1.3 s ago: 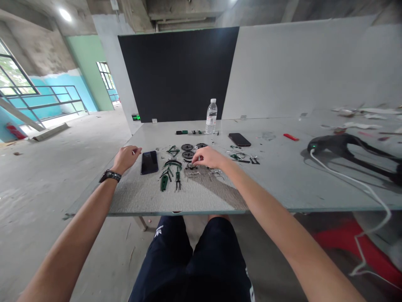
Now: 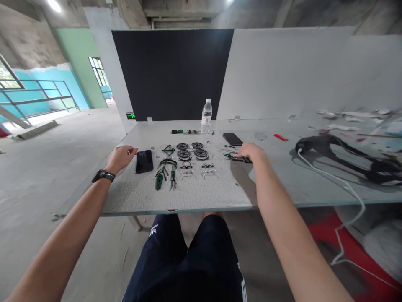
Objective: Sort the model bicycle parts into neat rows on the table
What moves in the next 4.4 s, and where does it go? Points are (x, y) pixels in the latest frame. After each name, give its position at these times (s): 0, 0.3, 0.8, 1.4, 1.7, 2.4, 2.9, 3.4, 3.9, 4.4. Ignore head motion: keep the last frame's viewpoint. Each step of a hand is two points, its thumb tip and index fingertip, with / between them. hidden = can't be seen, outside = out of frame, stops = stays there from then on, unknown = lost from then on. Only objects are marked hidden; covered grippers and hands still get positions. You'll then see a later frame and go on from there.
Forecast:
curved green and black bicycle part: (231, 156) (235, 153) (229, 147) (201, 159) stops
left hand: (138, 149)/(135, 156) (138, 149)/(135, 156) (138, 149)/(135, 156) (138, 149)/(135, 156) (138, 149)/(135, 156) (138, 150)/(135, 157) (139, 149)/(136, 155) (170, 150)/(169, 152) (175, 155)/(176, 156) (174, 158)/(174, 157)
right hand: (234, 156)/(240, 153) (235, 154)/(241, 151) (228, 145)/(232, 148) (203, 157)/(206, 160) (203, 159)/(206, 162) (204, 158)/(207, 160) (230, 145)/(228, 146) (218, 141)/(215, 141) (212, 144)/(207, 147) (223, 146)/(221, 149)

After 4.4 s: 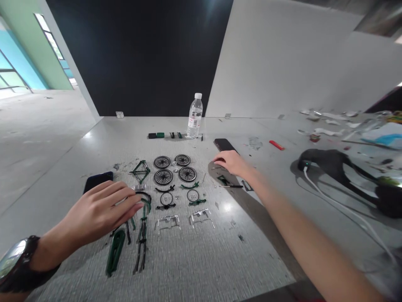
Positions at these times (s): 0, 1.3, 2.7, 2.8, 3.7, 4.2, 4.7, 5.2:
right hand: (215, 161)/(211, 164) (210, 161)/(206, 163) (206, 161)/(199, 161) (205, 162)/(198, 161) (200, 161)/(192, 159) (198, 158)/(196, 159) (200, 158)/(196, 158) (203, 164)/(197, 161)

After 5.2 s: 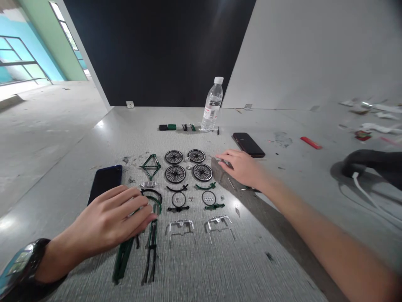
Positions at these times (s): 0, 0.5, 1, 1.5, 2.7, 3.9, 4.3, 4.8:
left hand: (150, 211)/(149, 213) (152, 216)/(154, 217) (154, 219)/(154, 219) (155, 219)/(155, 219) (155, 219)/(153, 221) (155, 220)/(154, 222) stops
right hand: (221, 162)/(213, 158) (218, 165)/(209, 163) (216, 165)/(209, 161) (214, 164)/(209, 159) (219, 157)/(211, 160) (212, 160)/(208, 159) (214, 161)/(210, 156) (227, 162)/(226, 165)

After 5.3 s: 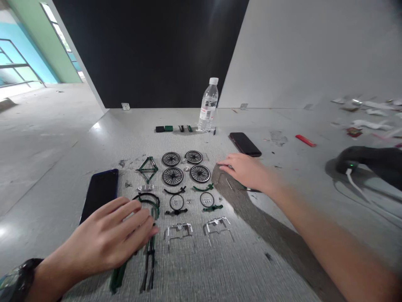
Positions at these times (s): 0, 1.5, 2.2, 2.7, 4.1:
left hand: (153, 224)/(153, 224) (202, 159)/(195, 159) (193, 144)/(191, 148) (189, 146)/(189, 150) (200, 150)/(210, 150)
right hand: (222, 165)/(217, 165) (221, 164)/(214, 164) (226, 165)/(220, 166) (220, 163)/(214, 160) (219, 163)/(210, 157)

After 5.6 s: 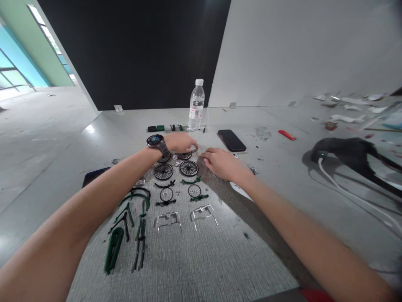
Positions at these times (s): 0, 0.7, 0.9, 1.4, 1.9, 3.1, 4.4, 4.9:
left hand: (189, 149)/(197, 149) (188, 150)/(198, 149) (188, 151)/(197, 150) (188, 151)/(195, 152) (188, 152)/(195, 152) (187, 151)/(190, 151) (186, 156)/(189, 150) (193, 149)/(191, 146)
right hand: (207, 159)/(200, 156) (206, 160)/(200, 157) (205, 160)/(201, 157) (206, 159)/(200, 155) (205, 158)/(199, 155) (212, 156)/(210, 157) (207, 159)/(206, 161) (206, 166)/(207, 169)

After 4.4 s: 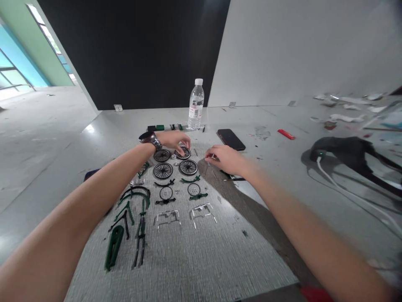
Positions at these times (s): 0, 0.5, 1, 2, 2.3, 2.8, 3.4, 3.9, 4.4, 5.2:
left hand: (186, 155)/(188, 149) (193, 148)/(190, 145) (138, 191)/(148, 186) (124, 200)/(127, 198) (127, 199)/(126, 197) (126, 200)/(126, 197) (127, 201)/(126, 198) stops
right hand: (206, 158)/(206, 160) (206, 165)/(206, 168) (212, 148)/(205, 150) (217, 157)/(207, 155) (224, 156)/(210, 150) (219, 151)/(212, 151) (206, 161)/(210, 160) (209, 164)/(208, 163) (203, 162)/(203, 159) (201, 161)/(201, 156)

